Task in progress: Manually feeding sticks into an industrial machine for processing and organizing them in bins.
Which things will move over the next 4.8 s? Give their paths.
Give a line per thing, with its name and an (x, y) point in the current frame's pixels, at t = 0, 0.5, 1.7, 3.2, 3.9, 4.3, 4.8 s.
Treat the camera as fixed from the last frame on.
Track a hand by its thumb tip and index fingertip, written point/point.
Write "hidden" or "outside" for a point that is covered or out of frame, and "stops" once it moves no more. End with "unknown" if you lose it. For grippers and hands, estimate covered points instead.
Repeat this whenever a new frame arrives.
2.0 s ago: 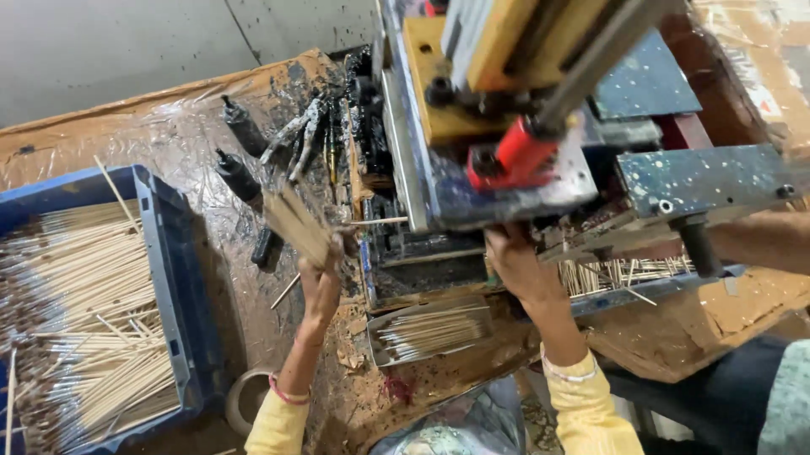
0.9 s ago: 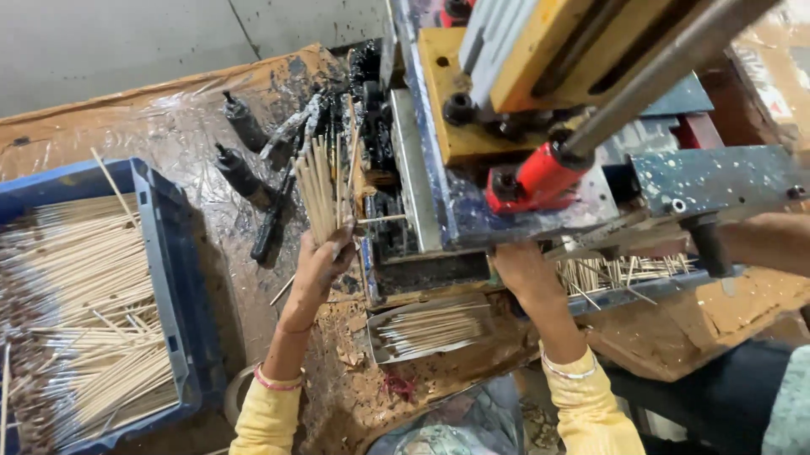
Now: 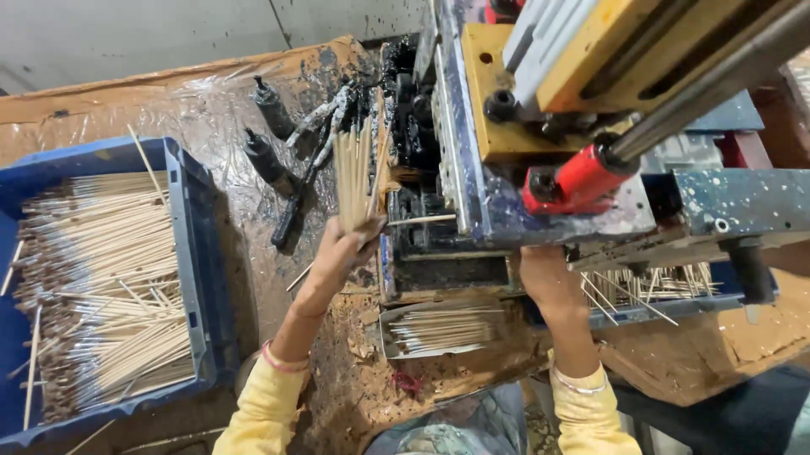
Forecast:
bundle of wooden sticks: (357, 177) (348, 190) (390, 362) (393, 263) (347, 278) (407, 305) (367, 175)
thin wooden stick: (428, 220) (447, 227) hidden hidden hidden hidden hidden
thin wooden stick: hidden hidden hidden (453, 283) (511, 210) hidden hidden
thin wooden stick: hidden hidden hidden hidden hidden (441, 284) (421, 208)
left hand: (366, 234)/(378, 232) (368, 232)/(376, 236) (388, 362)/(402, 346) (383, 284)/(393, 275) (352, 268)/(360, 260) (391, 293)/(399, 283) (376, 209)/(389, 214)
right hand: (525, 254)/(518, 234) (524, 239)/(519, 226) (499, 343)/(494, 329) (514, 282)/(511, 269) (580, 267)/(578, 266) (521, 280)/(521, 266) (526, 240)/(526, 223)

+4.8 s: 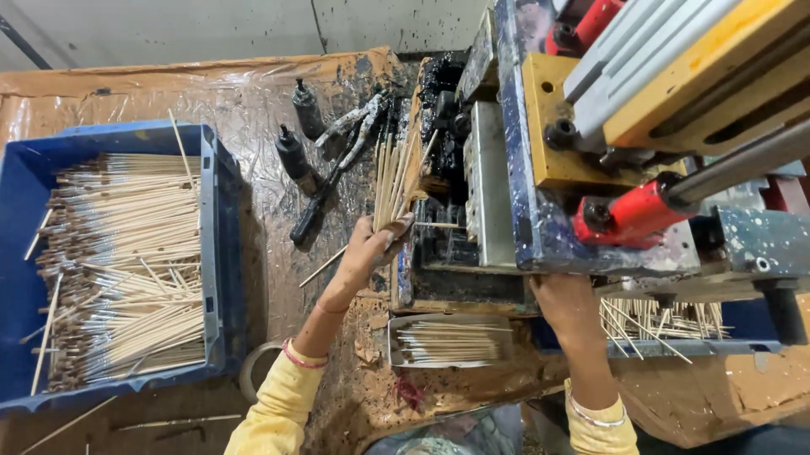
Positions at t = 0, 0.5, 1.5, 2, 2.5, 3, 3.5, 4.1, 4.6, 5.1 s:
bundle of wooden sticks: (392, 187) (383, 288) (345, 267) (313, 254) (319, 266) (376, 259) (392, 191) (429, 317) (384, 191) (369, 287)
thin wooden stick: hidden (433, 241) (460, 230) hidden hidden hidden hidden hidden hidden hidden
thin wooden stick: hidden hidden hidden (354, 240) (375, 256) (457, 294) (437, 227) hidden hidden hidden
thin wooden stick: hidden hidden hidden hidden hidden hidden hidden (460, 307) (437, 230) hidden
left hand: (398, 222)/(410, 228) (378, 279)/(388, 265) (357, 286)/(366, 275) (339, 285)/(353, 284) (345, 293)/(358, 290) (388, 289)/(391, 299) (391, 231)/(406, 223) (404, 303)/(414, 295) (394, 233)/(403, 234) (383, 281)/(390, 267)
right hand: (541, 268)/(542, 251) (579, 311)/(583, 306) (559, 299)/(565, 290) (541, 286)/(543, 276) (587, 299)/(593, 292) (511, 301)/(515, 290) (539, 266)/(545, 245) (533, 315)/(537, 304) (541, 277)/(541, 257) (567, 308)/(572, 300)

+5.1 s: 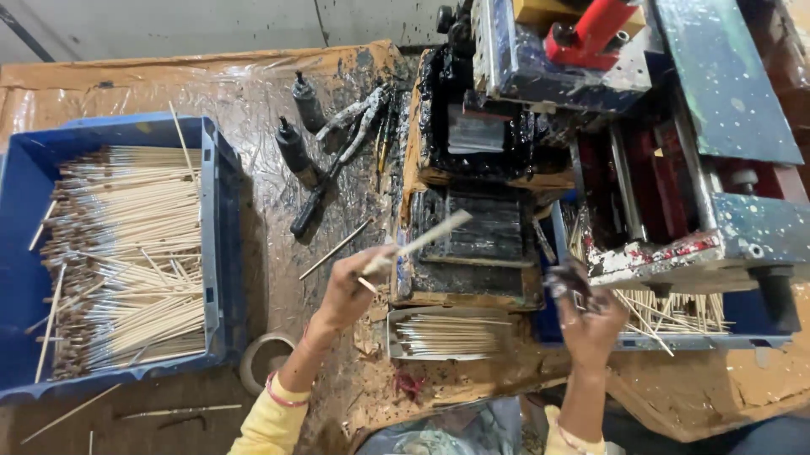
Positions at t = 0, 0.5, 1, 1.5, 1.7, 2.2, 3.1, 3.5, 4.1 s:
bundle of wooden sticks: (375, 273) (397, 171) (358, 217) (395, 190) (404, 172) (386, 211) (405, 178) (469, 260) (412, 174)
thin wooden stick: (430, 235) (460, 217) hidden hidden hidden hidden hidden hidden hidden
thin wooden stick: hidden hidden (408, 207) (465, 227) (463, 213) hidden hidden hidden hidden
thin wooden stick: hidden hidden hidden hidden hidden (416, 211) (451, 216) hidden hidden
thin wooden stick: hidden hidden hidden hidden hidden hidden hidden (490, 273) (449, 217)
left hand: (388, 266)/(395, 253) (407, 210)/(412, 218) (377, 239)/(392, 241) (404, 232)/(411, 237) (409, 208)/(416, 212) (389, 241)/(400, 245) (403, 218)/(405, 232) (423, 264)/(433, 261) (410, 211)/(406, 226)
right hand: (570, 295)/(575, 287) (548, 253)/(542, 236) (613, 302)/(613, 302) (532, 248)/(532, 238) (551, 255)/(549, 242) (608, 312)/(611, 301) (552, 264)/(556, 250) (554, 298)/(559, 277) (548, 261)/(547, 243)

